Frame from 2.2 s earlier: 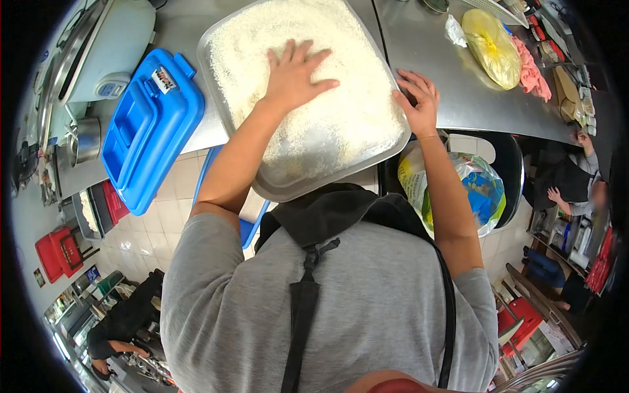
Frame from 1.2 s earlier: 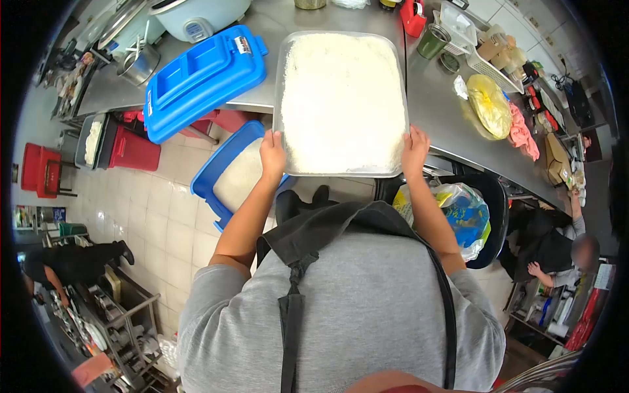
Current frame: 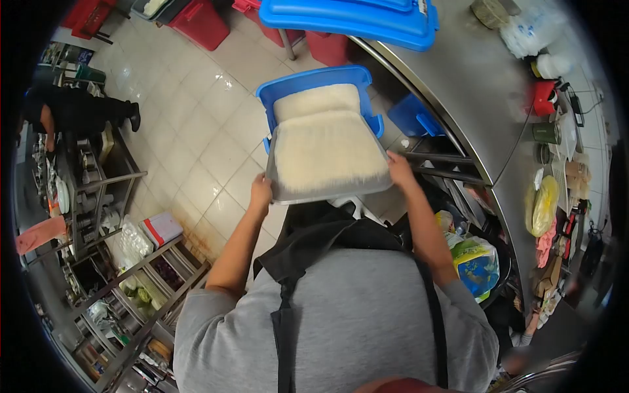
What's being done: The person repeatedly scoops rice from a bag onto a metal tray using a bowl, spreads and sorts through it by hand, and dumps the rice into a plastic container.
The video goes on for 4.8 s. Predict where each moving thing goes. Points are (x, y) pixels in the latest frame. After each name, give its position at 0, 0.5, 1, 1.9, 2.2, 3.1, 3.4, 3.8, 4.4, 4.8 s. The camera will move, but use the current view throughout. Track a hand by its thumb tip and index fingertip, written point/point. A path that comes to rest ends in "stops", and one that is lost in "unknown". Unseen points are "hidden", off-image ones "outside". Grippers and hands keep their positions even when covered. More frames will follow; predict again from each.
rectangular metal tray: (328, 157) (328, 153) (334, 157) (473, 129) (491, 145) stops
green and blue plastic rice bag: (472, 263) (472, 263) (472, 263) (467, 274) (463, 282) (430, 245) (423, 250) (433, 244) (479, 276) (466, 270)
round steel bowl: hidden hidden hidden (469, 274) (469, 274) hidden hidden hidden (458, 245) (447, 253)
left hand: (269, 179)/(271, 177) (261, 159)/(266, 164) (282, 222)/(282, 211) (438, 129)/(449, 115) (499, 281)/(502, 284) (441, 232)/(445, 224) (430, 241)/(432, 233) (432, 243)/(432, 238) (444, 242)/(445, 236) (430, 249)/(430, 240)
right hand: (388, 160)/(386, 155) (397, 135)/(396, 142) (410, 192)/(409, 173) (443, 288)/(455, 281) (437, 294)/(447, 288) (445, 279)/(437, 272) (452, 269)/(445, 259) (457, 259)/(448, 249) (459, 290)/(470, 279) (451, 292)/(450, 289)

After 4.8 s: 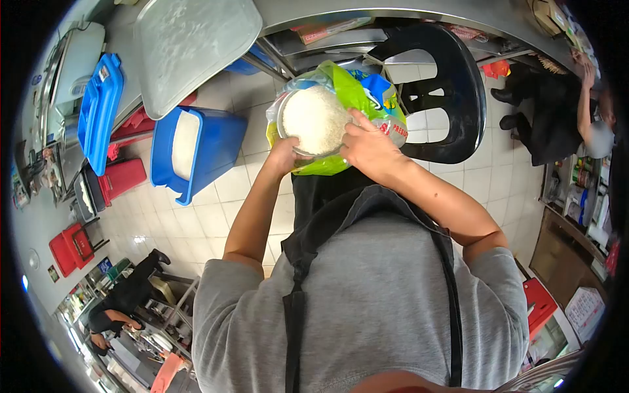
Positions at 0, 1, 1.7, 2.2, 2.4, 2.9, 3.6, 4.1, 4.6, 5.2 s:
rectangular metal tray: (192, 44) (192, 44) (192, 44) (192, 44) (192, 44) (192, 44) (187, 26) (186, 32) (187, 32) (199, 32)
green and blue plastic rice bag: (349, 110) (331, 121) (316, 102) (323, 95) (343, 85) (342, 84) (332, 54) stops
round steel bowl: (313, 122) (234, 116) (156, 21) (181, 17) (325, 98) (345, 96) stops
left hand: (299, 138)/(303, 128) (213, 148)/(224, 132) (131, 48)/(121, 36) (134, 58)/(117, 26) (291, 100)/(292, 80) (217, 39)/(222, 29) (222, 35)/(228, 14) (165, 65)/(164, 50) (177, 71)/(182, 53) (185, 12)/outside
right hand: (357, 155)/(355, 152) (355, 155)/(348, 152) (338, 140)/(333, 127) (348, 122)/(345, 116) (367, 125)/(360, 121) (402, 120)/(381, 107) (248, 69)/(239, 26) (236, 69)/(236, 22) (247, 8)/outside unknown

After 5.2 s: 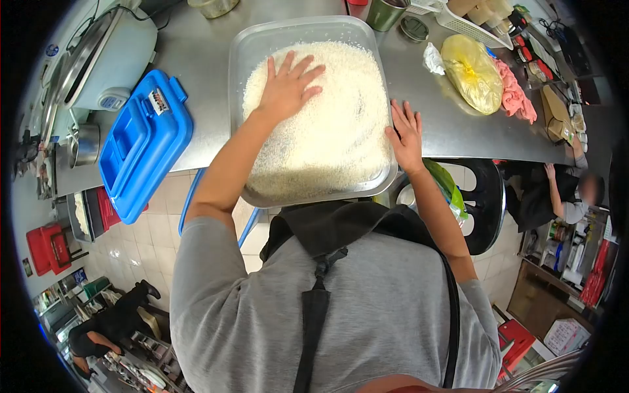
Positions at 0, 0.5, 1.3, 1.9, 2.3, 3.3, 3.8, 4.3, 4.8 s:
rectangular metal tray: (312, 112) (318, 107) (316, 109) (320, 107) (289, 96) (278, 97) (277, 98) (273, 97) hidden
left hand: (318, 90)/(321, 67) (301, 94)/(297, 69) (347, 57)/(348, 41) (341, 114)/(337, 87) (297, 131)/(301, 106) (294, 126)/(296, 103) stops

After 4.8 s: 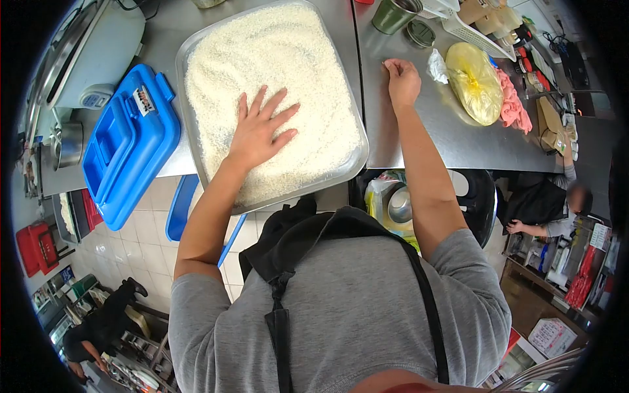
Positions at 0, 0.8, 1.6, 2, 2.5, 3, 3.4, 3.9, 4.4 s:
rectangular metal tray: hidden hidden (269, 109) (270, 111) (282, 146) (261, 262) (246, 288) (219, 257) (236, 272)
right hand: (386, 64)/(388, 64) (355, 77)/(357, 66) (379, 71)/(379, 67) (357, 112)/(359, 103) (374, 186)/(374, 181) (347, 278)/(346, 273) (295, 270)/(297, 266) (236, 221)/(241, 226) (260, 233)/(263, 231)

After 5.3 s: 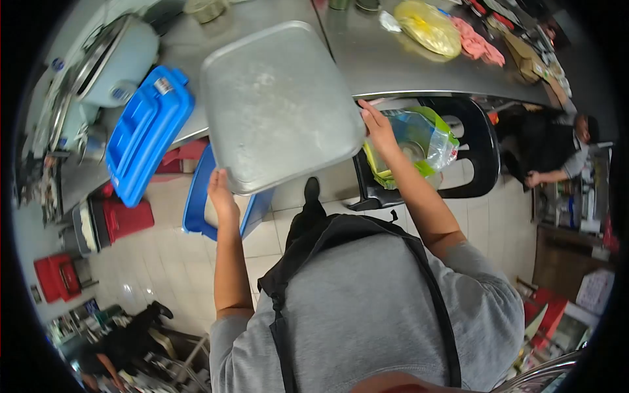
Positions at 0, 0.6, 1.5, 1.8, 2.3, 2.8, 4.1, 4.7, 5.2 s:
rectangular metal tray: (280, 106) (273, 54) stops
green and blue plastic rice bag: (415, 145) (423, 159) (434, 162) (388, 170) (396, 169) (380, 170) (380, 173) (416, 173) (430, 168)
round steel bowl: (413, 153) (413, 153) hidden hidden hidden hidden hidden (395, 172) (407, 168)
left hand: (222, 170)/(226, 165) (362, 153)/(353, 141) (432, 168)/(432, 165) (408, 168)/(406, 165) (400, 158)/(399, 151) (387, 158)/(386, 147) (379, 172)/(377, 162) (397, 178)/(394, 171) (390, 173)/(386, 166)
right hand: (362, 115)/(362, 104) (401, 197)/(399, 188) (471, 188)/(491, 172) (457, 200)/(463, 195) (440, 178)/(423, 182) (416, 181)/(435, 169) (424, 168)/(425, 167) (423, 190)/(421, 186) (452, 175)/(452, 175)

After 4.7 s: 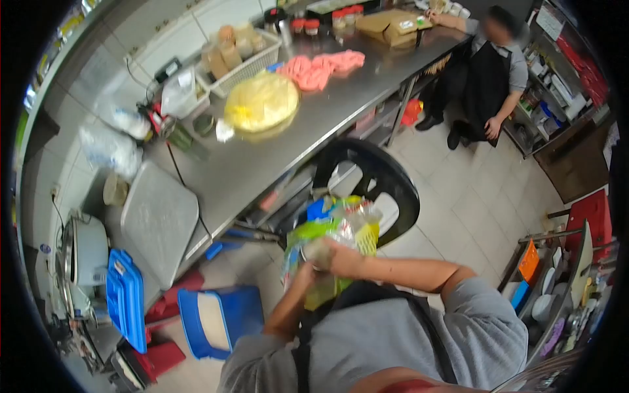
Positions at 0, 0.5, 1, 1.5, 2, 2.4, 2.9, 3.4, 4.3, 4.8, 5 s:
green and blue plastic rice bag: (332, 246) (320, 248) (319, 245) (315, 243) (318, 246) (303, 249) (297, 249) (294, 250) (309, 252) (307, 247) (309, 244)
round steel bowl: (316, 253) (312, 254) (308, 253) (299, 269) (264, 284) (140, 281) (114, 258) (83, 245) (166, 215) stops
left hand: (323, 256)/(322, 248) (305, 261)/(305, 253) (305, 264)/(309, 253) (294, 284)/(298, 272) (271, 298)/(282, 287) (169, 282)/(176, 272) (138, 254)/(133, 248) (104, 244)/(90, 235) (216, 200)/(224, 198) (222, 177)/(225, 172) (240, 157)/(240, 148)
right hand: (332, 268)/(331, 263) (341, 245)/(342, 243) (337, 269)/(332, 265) (330, 238)/(311, 227) (321, 234)/(303, 217) (344, 261)/(322, 251) (335, 260)/(317, 245) (319, 265)/(301, 260) (349, 270)/(334, 269) (337, 261)/(319, 259) (356, 259)/(340, 254)

